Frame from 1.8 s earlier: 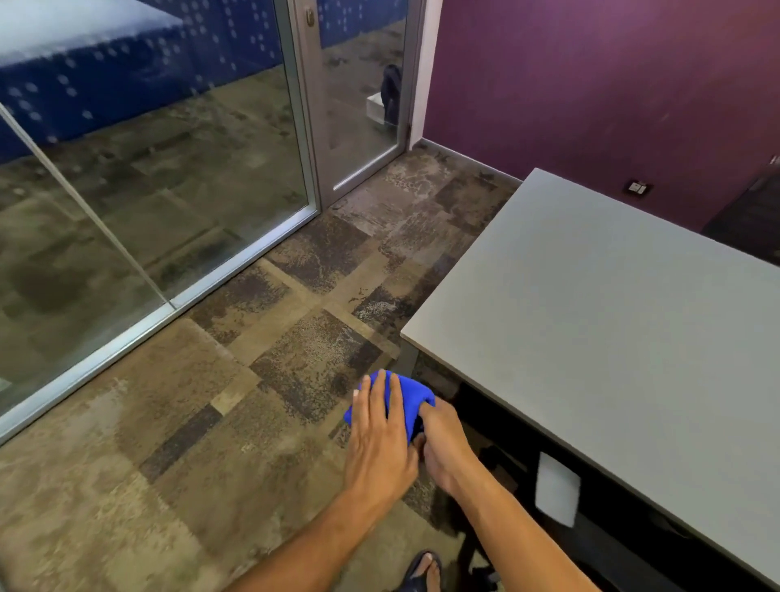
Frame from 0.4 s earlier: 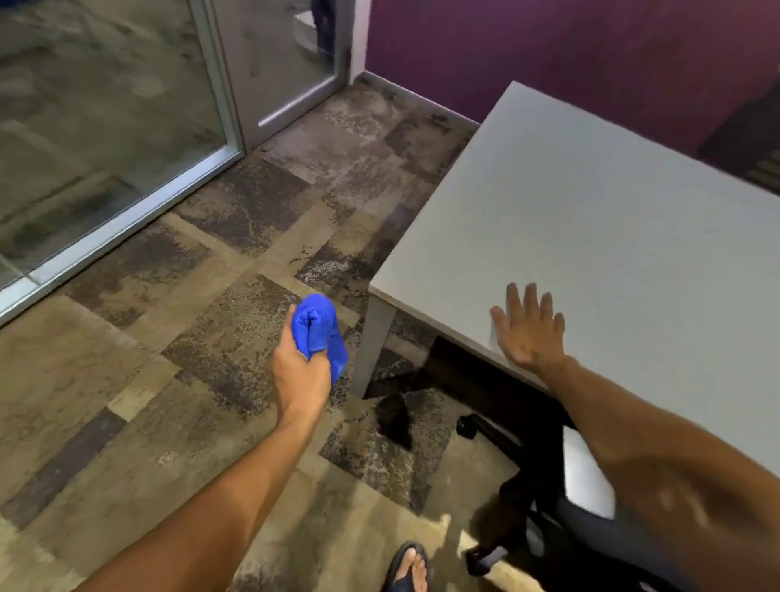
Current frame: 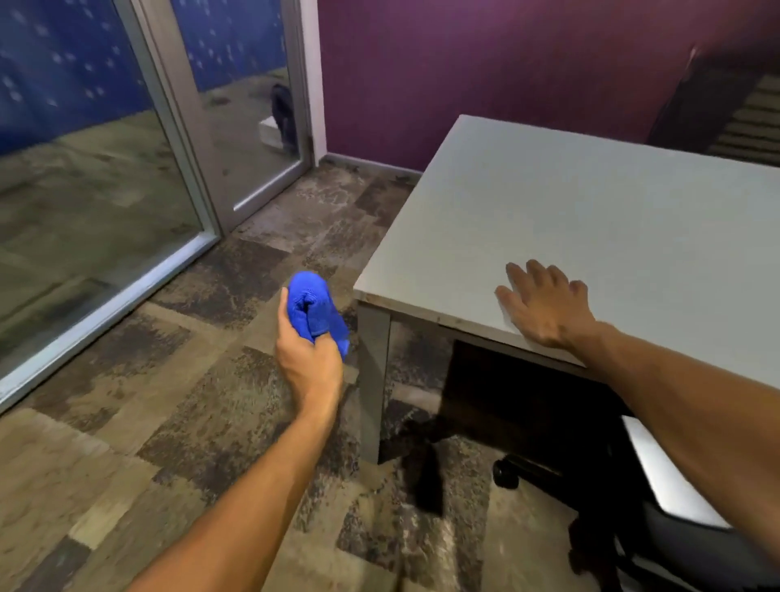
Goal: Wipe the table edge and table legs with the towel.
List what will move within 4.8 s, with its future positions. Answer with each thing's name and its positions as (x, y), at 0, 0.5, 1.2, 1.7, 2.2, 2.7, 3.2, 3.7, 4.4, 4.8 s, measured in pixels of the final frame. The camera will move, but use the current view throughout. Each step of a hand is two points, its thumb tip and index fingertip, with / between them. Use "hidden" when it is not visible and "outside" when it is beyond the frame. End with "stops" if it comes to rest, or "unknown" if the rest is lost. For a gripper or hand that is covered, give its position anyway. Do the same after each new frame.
blue microfiber towel: (316, 312) (336, 314) (373, 311) (475, 347) (489, 391) (416, 355) (447, 322) (355, 308) (367, 325) (370, 330)
left hand: (317, 326)/(285, 290) (339, 334)/(311, 290) (385, 339)/(349, 295) (474, 381)/(461, 328) (495, 415)/(510, 393) (427, 384)/(450, 363) (458, 361)/(476, 339) (368, 335)/(393, 312) (356, 360)/(349, 310) (359, 358)/(364, 317)
right hand: (505, 289)/(512, 279) (521, 280)/(528, 251) (522, 286)/(517, 275) (525, 291)/(517, 279) (522, 283)/(519, 266) (519, 283)/(521, 266) (520, 285)/(521, 266) (520, 282)/(519, 268) (522, 283)/(517, 281) (523, 284)/(517, 286)

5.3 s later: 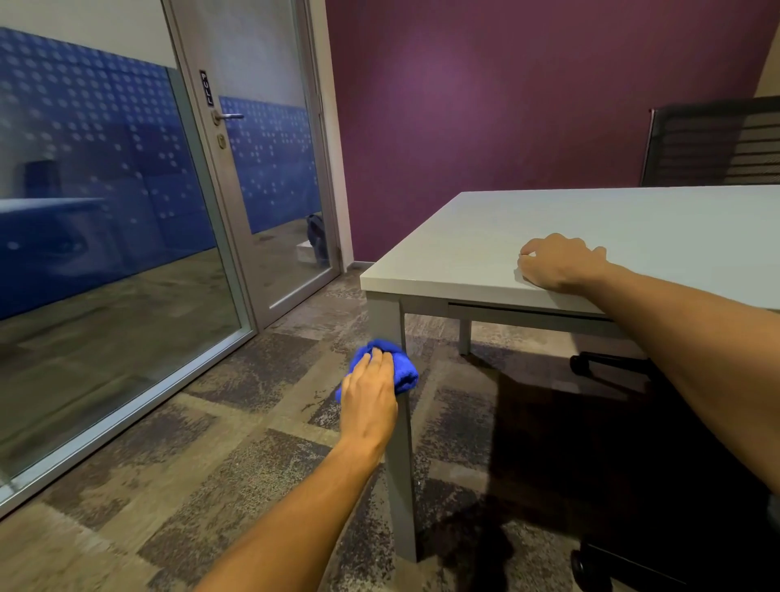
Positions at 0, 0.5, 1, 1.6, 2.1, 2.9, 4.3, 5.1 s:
blue microfiber towel: (381, 370) (355, 383) (345, 355) (445, 289) (561, 336) (349, 90) (136, 83) (304, 200)
left hand: (376, 390)/(386, 364) (333, 398)/(354, 371) (332, 371)/(333, 337) (459, 335)/(435, 272) (530, 372)/(552, 307) (324, 78)/(308, 98) (121, 65)/(152, 84) (300, 192)/(312, 194)
right hand: (529, 260)/(524, 259) (526, 256)/(528, 237) (532, 258)/(550, 201) (634, 222)/(642, 191) (611, 225)/(627, 195) (579, 266)/(590, 241) (426, 396)/(478, 383) (380, 258)/(392, 273)

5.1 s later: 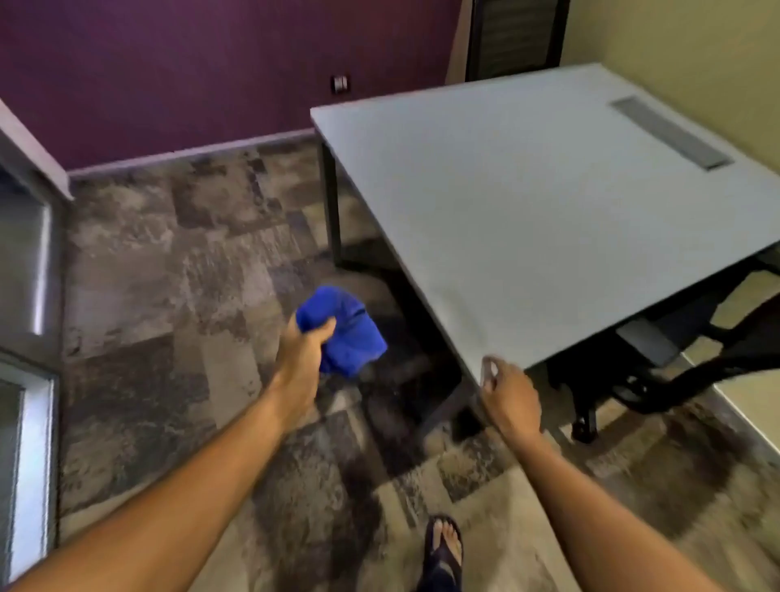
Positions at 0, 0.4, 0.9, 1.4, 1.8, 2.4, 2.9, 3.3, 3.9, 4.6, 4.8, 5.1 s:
blue microfiber towel: (341, 331) (355, 302) (413, 281) (417, 291) (425, 307) (446, 345) (468, 386) (436, 425) (389, 326) (422, 302) (437, 335) (463, 382)
left hand: (333, 325)/(329, 310) (354, 296)/(336, 280) (421, 300)/(401, 273) (429, 315)/(413, 283) (436, 330)/(418, 298) (451, 377)/(442, 337) (459, 415)/(463, 374) (426, 410)/(434, 397) (373, 344)/(383, 333) (419, 317)/(416, 296) (433, 351)/(435, 333) (460, 398)/(463, 392)
right hand: (490, 369)/(486, 365) (492, 321)/(492, 304) (498, 317)/(499, 303) (505, 330)/(500, 299) (485, 319)/(494, 296) stops

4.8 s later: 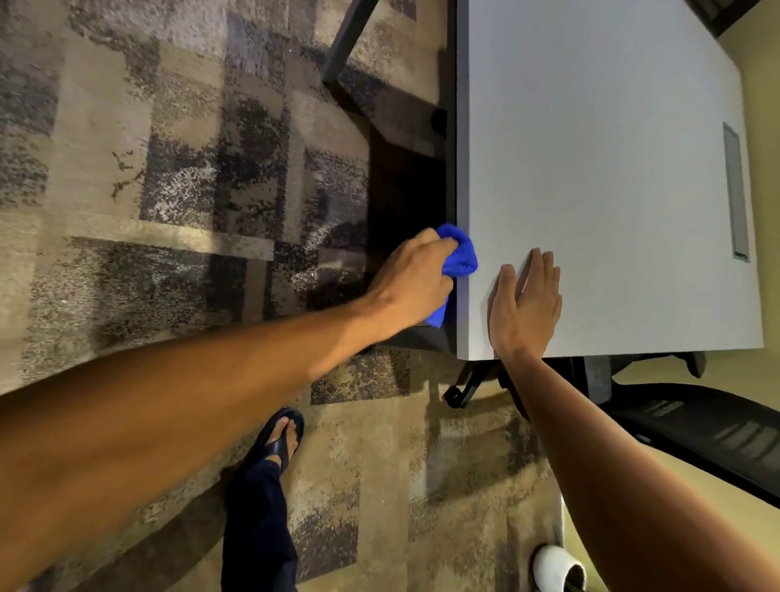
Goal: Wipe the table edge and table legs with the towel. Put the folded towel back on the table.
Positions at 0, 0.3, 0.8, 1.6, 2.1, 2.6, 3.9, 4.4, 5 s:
blue microfiber towel: (452, 259) (451, 337) (457, 411) (406, 370) (530, 339) (745, 342) outside outside outside
left hand: (435, 277)/(448, 254) (436, 355)/(442, 348) (434, 414)/(452, 394) (400, 354)/(408, 321) (543, 317)/(521, 288) outside/(745, 286) outside outside outside
right hand: (513, 269)/(540, 252) (514, 270)/(541, 252) (514, 269)/(539, 252) (504, 324)/(506, 301) (564, 421)/(550, 376) outside/(733, 342) outside outside outside

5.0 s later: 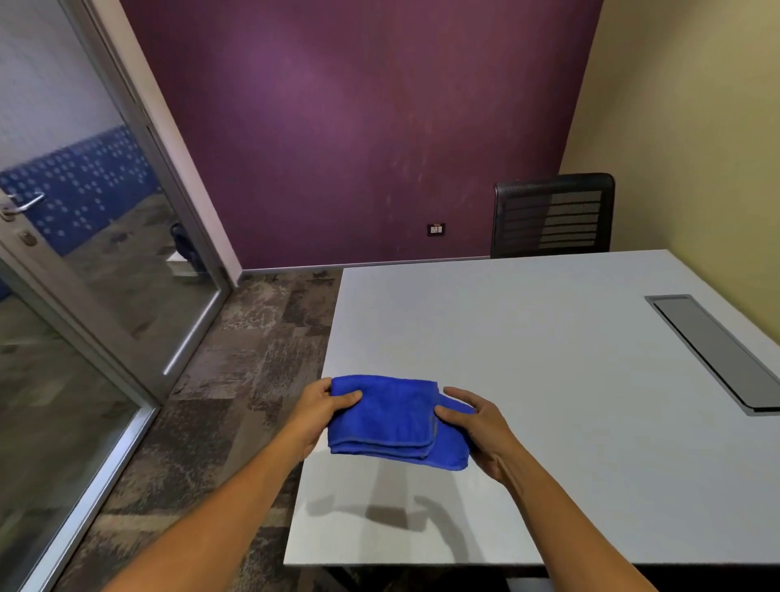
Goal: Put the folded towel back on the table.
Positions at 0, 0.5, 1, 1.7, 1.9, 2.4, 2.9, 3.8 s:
blue microfiber towel: (396, 421) (401, 386) (403, 371) (405, 345) (397, 333) (390, 306) (383, 276) (383, 289)
left hand: (361, 394)/(356, 389) (380, 361)/(376, 362) (394, 355)/(397, 350) (378, 352)/(389, 339) (372, 339)/(383, 331) (377, 294)/(375, 297) (372, 267)/(368, 265) (359, 286)/(359, 289)
right hand: (436, 414)/(443, 396) (438, 390)/(449, 367) (432, 371)/(440, 338) (427, 356)/(426, 342) (423, 354)/(422, 340) (415, 325)/(415, 302) (408, 281)/(389, 288) (396, 287)/(403, 282)

